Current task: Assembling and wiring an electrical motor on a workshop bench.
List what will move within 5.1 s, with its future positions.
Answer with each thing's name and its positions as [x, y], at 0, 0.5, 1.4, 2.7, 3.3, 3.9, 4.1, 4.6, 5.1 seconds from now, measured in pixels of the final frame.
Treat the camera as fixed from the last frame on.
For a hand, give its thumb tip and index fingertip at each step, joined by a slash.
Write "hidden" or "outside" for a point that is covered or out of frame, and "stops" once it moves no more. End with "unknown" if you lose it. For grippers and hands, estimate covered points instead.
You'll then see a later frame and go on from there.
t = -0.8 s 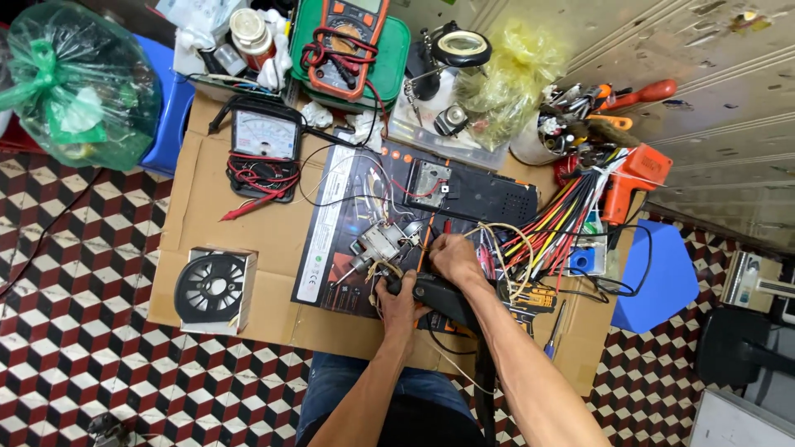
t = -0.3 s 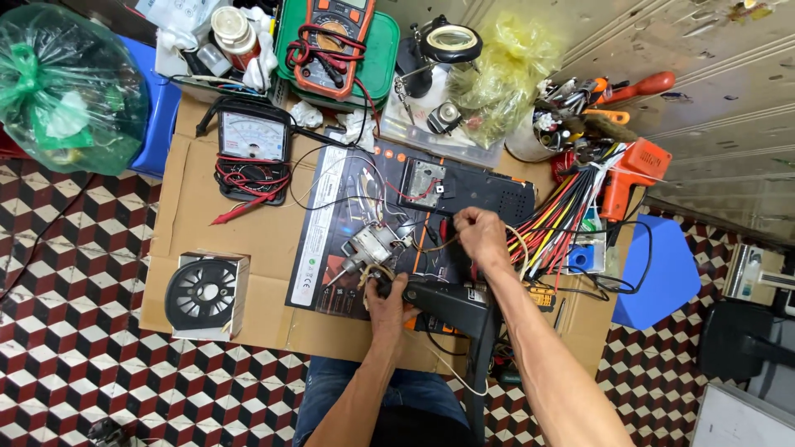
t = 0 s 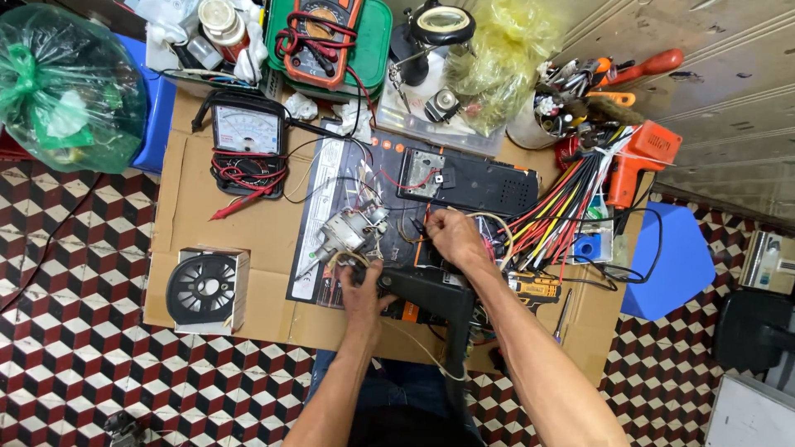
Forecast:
black plastic T-shaped fan stand: [435, 297] [422, 284] [406, 295] [416, 298] [425, 298] stops
beige looped wire: [494, 221] [485, 224] [465, 227] stops
left hand: [376, 263]/[358, 261] [345, 267]/[354, 260] [279, 301]/[286, 296] [349, 257]/[323, 220] [348, 261]/[321, 217] [354, 260]/[321, 209] [352, 261]/[324, 220] [333, 237]/[322, 212] [332, 244]/[330, 232]
right hand: [432, 225]/[432, 226] [430, 219]/[432, 204] [416, 321]/[419, 305] [365, 239]/[369, 244] [376, 272]/[390, 253] [378, 303]/[395, 275] stops

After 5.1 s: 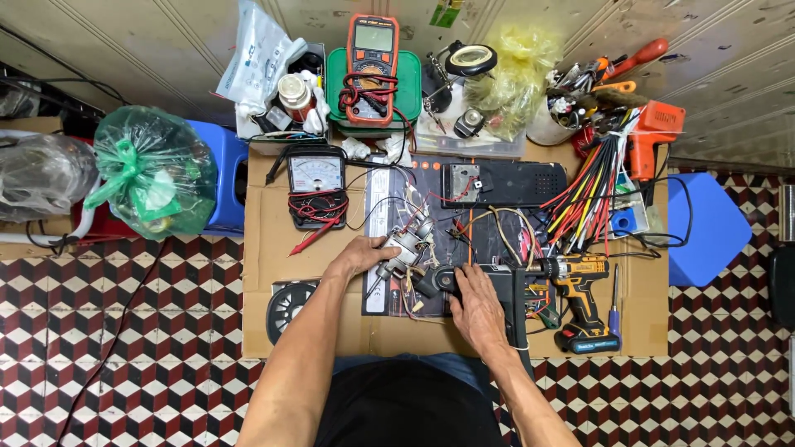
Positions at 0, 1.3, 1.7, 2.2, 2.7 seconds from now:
left hand: [399, 253]/[391, 246] [399, 249]/[384, 236] [397, 248]/[384, 233] [385, 271]/[377, 265] [388, 284]/[381, 282]
right hand: [454, 299]/[461, 269] [453, 298]/[460, 268] [474, 308]/[486, 283] [526, 354]/[560, 348] [528, 371]/[547, 354]

